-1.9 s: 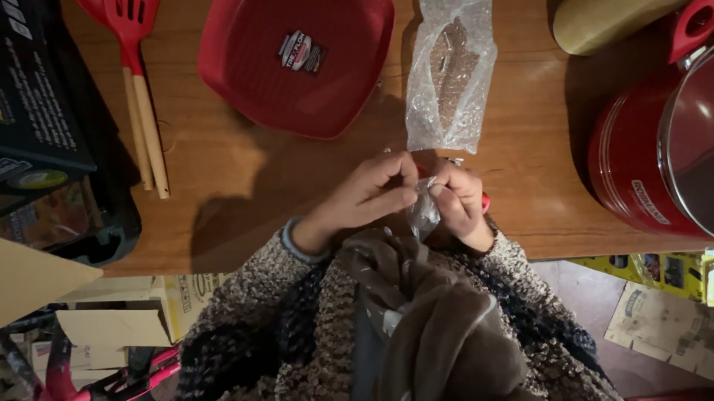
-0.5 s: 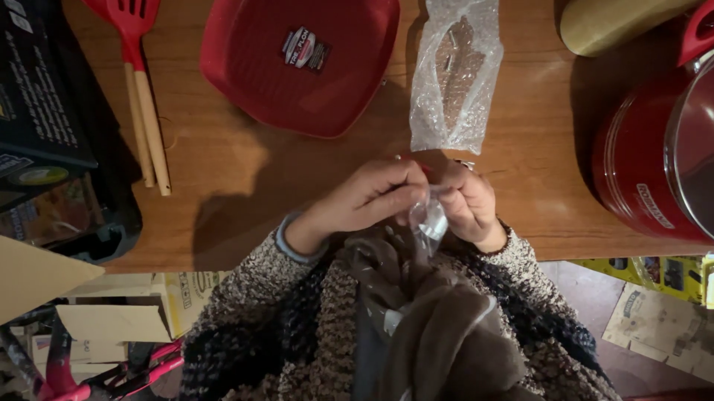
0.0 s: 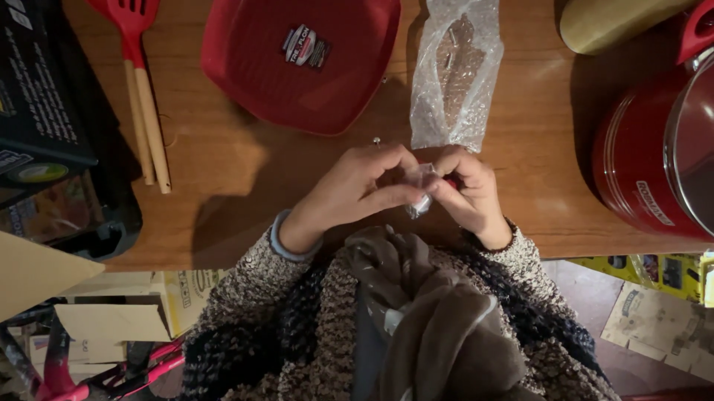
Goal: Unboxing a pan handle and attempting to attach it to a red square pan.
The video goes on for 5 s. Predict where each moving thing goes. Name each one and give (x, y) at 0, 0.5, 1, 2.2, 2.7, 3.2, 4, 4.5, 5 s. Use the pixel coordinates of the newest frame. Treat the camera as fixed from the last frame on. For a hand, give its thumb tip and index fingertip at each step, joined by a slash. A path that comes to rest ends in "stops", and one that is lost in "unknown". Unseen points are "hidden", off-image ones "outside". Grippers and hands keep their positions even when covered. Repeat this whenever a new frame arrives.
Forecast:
metal handle collar: (419, 205) (419, 212) (430, 227) (417, 158) (410, 178) (386, 149) (407, 170) (407, 161) (450, 162)
small clear plastic bag: (421, 192) (424, 204) (431, 219) (420, 153) (412, 176) (388, 143) (410, 169) (408, 158) (389, 129)
left hand: (420, 195)/(413, 182) (425, 197)/(423, 189) (432, 193)/(416, 205) (407, 158)/(412, 136) (417, 203)/(420, 131) (389, 151)/(387, 131) (410, 182)/(406, 148) (393, 173)/(396, 133) (385, 139)/(379, 106)
right hand: (428, 184)/(435, 180) (426, 201)/(436, 192) (447, 204)/(453, 207) (426, 173)/(431, 151) (417, 195)/(432, 181) (423, 190)/(418, 181) (422, 189)/(407, 172) (418, 183)/(426, 150) (452, 172)/(465, 156)

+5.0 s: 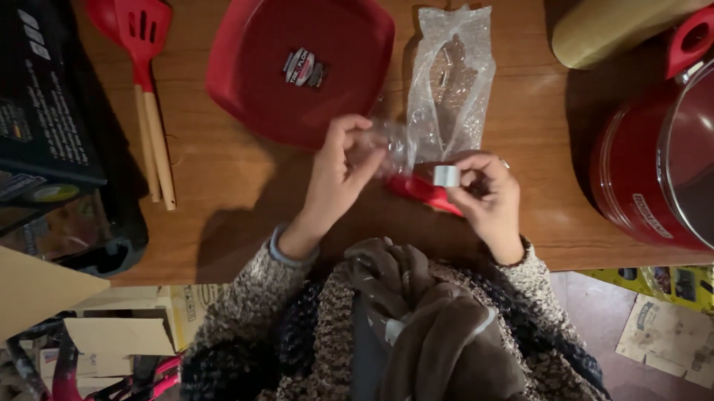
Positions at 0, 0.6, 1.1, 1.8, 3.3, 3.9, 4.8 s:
red pan handle: (435, 196) (435, 196) (435, 196) (425, 185) (427, 195) (430, 195) (438, 195)
metal handle collar: (446, 176) (449, 181) (446, 179) (378, 172) (387, 182) (391, 181) (385, 180)
small clear plastic bag: (382, 147) (442, 67) stops
left hand: (381, 155)/(374, 124) (454, 108)/(449, 84) (437, 182)/(443, 137) (367, 171)/(375, 162) (379, 179)/(385, 175) (383, 180)/(391, 174) (376, 175)/(391, 163)
right hand: (449, 185)/(461, 170) (447, 196)/(451, 178) (441, 189)/(462, 165) (421, 201)/(429, 166) (431, 215)/(433, 176) (436, 216)/(436, 175) (427, 218)/(437, 170)

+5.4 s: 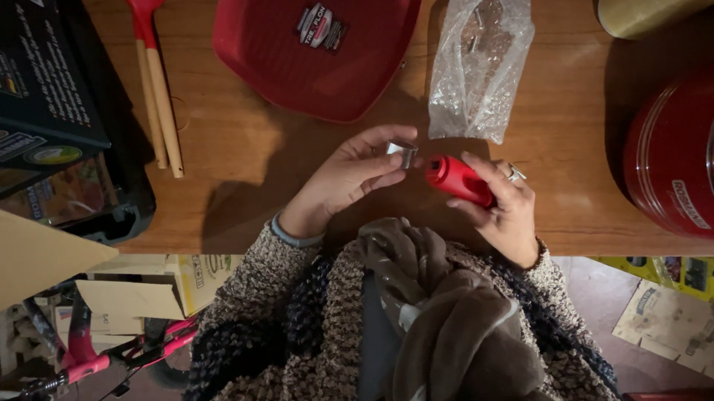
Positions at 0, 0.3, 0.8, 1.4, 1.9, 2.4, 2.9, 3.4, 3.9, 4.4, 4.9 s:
red pan handle: (464, 183) (459, 182) (454, 178) (466, 183) (481, 188) (478, 186) (479, 186) (477, 184) (476, 181) (484, 183) (481, 188)
metal handle collar: (402, 155) (401, 147) (415, 150) (416, 162) (419, 172) (418, 171) (419, 174) (416, 173) (417, 167) (411, 168) (404, 179)
left hand: (396, 160)/(410, 129) (392, 148)/(390, 145) (401, 151)/(397, 133) (401, 174)/(410, 145) (406, 189)/(421, 152) (412, 193)/(420, 151) (415, 194)/(420, 159) (415, 190)/(416, 156) (415, 183)/(418, 149) (417, 188)/(418, 145) (421, 204)/(403, 161)
right hand: (447, 205)/(467, 156) (449, 201)/(464, 155) (444, 193)/(462, 151) (472, 195)/(459, 166) (470, 197)/(457, 177) (466, 191)/(452, 165) (467, 187)/(451, 160) (467, 191)/(449, 159) (461, 193)/(448, 153) (462, 188)/(444, 159) (458, 200)/(435, 168)

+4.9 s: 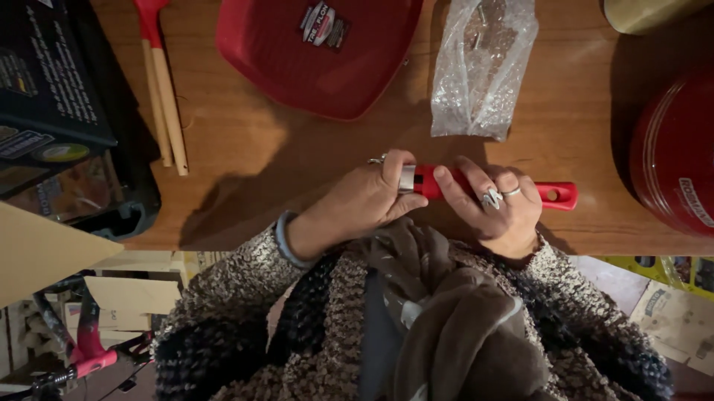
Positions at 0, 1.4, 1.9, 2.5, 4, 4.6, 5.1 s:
red pan handle: (485, 188) (478, 186) (447, 178) (453, 126) (439, 131) (435, 129) (432, 130)
metal handle collar: (407, 178) (408, 178) (423, 154) (424, 99) (408, 105) (404, 104) (404, 122)
red square pan: (320, 30) (320, 30) (320, 30) (318, 23) (324, 50) (323, 50) (319, 53)
bubble wrap sleeve: (484, 59) (484, 59) (484, 59) (498, 32) (482, 41) stops
left hand: (424, 203)/(407, 159) (429, 202)/(408, 163) (427, 183)/(405, 129) (372, 106)/(379, 82) (380, 125)/(387, 98) (381, 121)/(384, 96) (378, 111)/(405, 86)
right hand: (461, 199)/(439, 167) (456, 195)/(435, 160) (430, 189)/(440, 140) (443, 146)/(457, 106) (428, 146)/(436, 110) (426, 143)/(435, 103) (422, 144)/(430, 104)

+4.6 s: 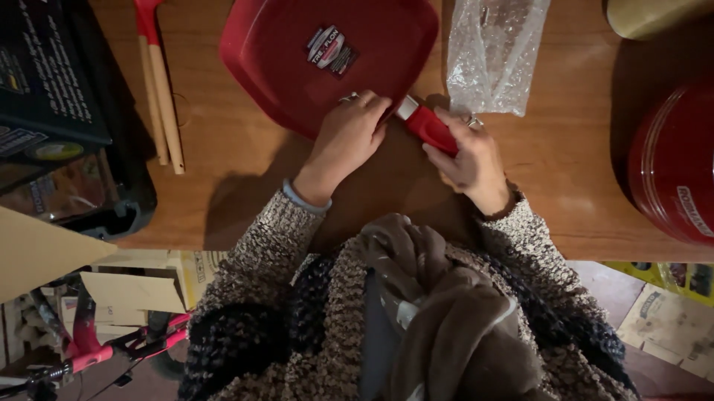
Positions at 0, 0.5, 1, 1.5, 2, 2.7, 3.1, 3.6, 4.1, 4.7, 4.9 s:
red pan handle: (437, 134) (434, 134) (445, 162) (456, 161) (465, 155) (461, 154) (461, 158) (451, 172) (443, 176) (435, 174) (433, 176)
metal handle collar: (407, 108) (407, 126) (406, 143) (391, 140) (386, 143) (397, 146) (393, 150) (399, 160) (402, 163) (406, 153) (407, 149)
left hand: (384, 125)/(387, 100) (380, 114)/(408, 90) (397, 159)/(399, 131) (388, 160)/(400, 120) (388, 164)/(392, 127) (386, 164)/(399, 132) (382, 139)/(389, 138) (391, 134)/(401, 152) (403, 143)/(405, 153) (410, 139)/(417, 153) (412, 152)/(412, 138)
right hand: (428, 147)/(438, 108) (424, 148)/(433, 109) (432, 177)/(446, 135) (442, 173)/(459, 134) (441, 165)/(449, 128) (440, 164)/(454, 126) (446, 179)/(460, 135) (438, 191)/(456, 149) (433, 192)/(445, 153) (426, 191)/(442, 149) (426, 191)/(438, 152)

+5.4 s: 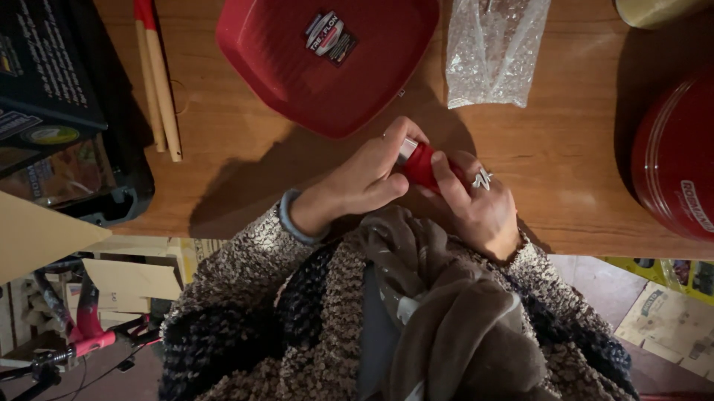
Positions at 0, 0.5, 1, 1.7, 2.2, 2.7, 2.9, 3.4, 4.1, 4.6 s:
red pan handle: (431, 173) (434, 174) (437, 174) (438, 177) (435, 177) (436, 177) (445, 183) (479, 187) (465, 192) (483, 175)
metal handle collar: (407, 149) (413, 152) (414, 149) (418, 153) (421, 160) (424, 167) (426, 169) (488, 162) (471, 172) (466, 160)
left hand: (406, 182)/(420, 140) (425, 186)/(423, 148) (418, 161)/(421, 114) (427, 184)/(430, 125) (419, 187)/(436, 121) (419, 153)/(445, 120) (413, 152)/(442, 122) (426, 196)/(441, 156) (448, 188)/(457, 133) (438, 182)/(446, 145)
right hand: (426, 189)/(437, 154) (427, 193)/(435, 152) (416, 182)/(427, 138) (418, 185)/(443, 146) (423, 185)/(436, 151) (418, 188)/(445, 149) (415, 193)/(450, 152) (496, 185)/(488, 149) (480, 201)/(467, 157) (442, 177)/(491, 147)

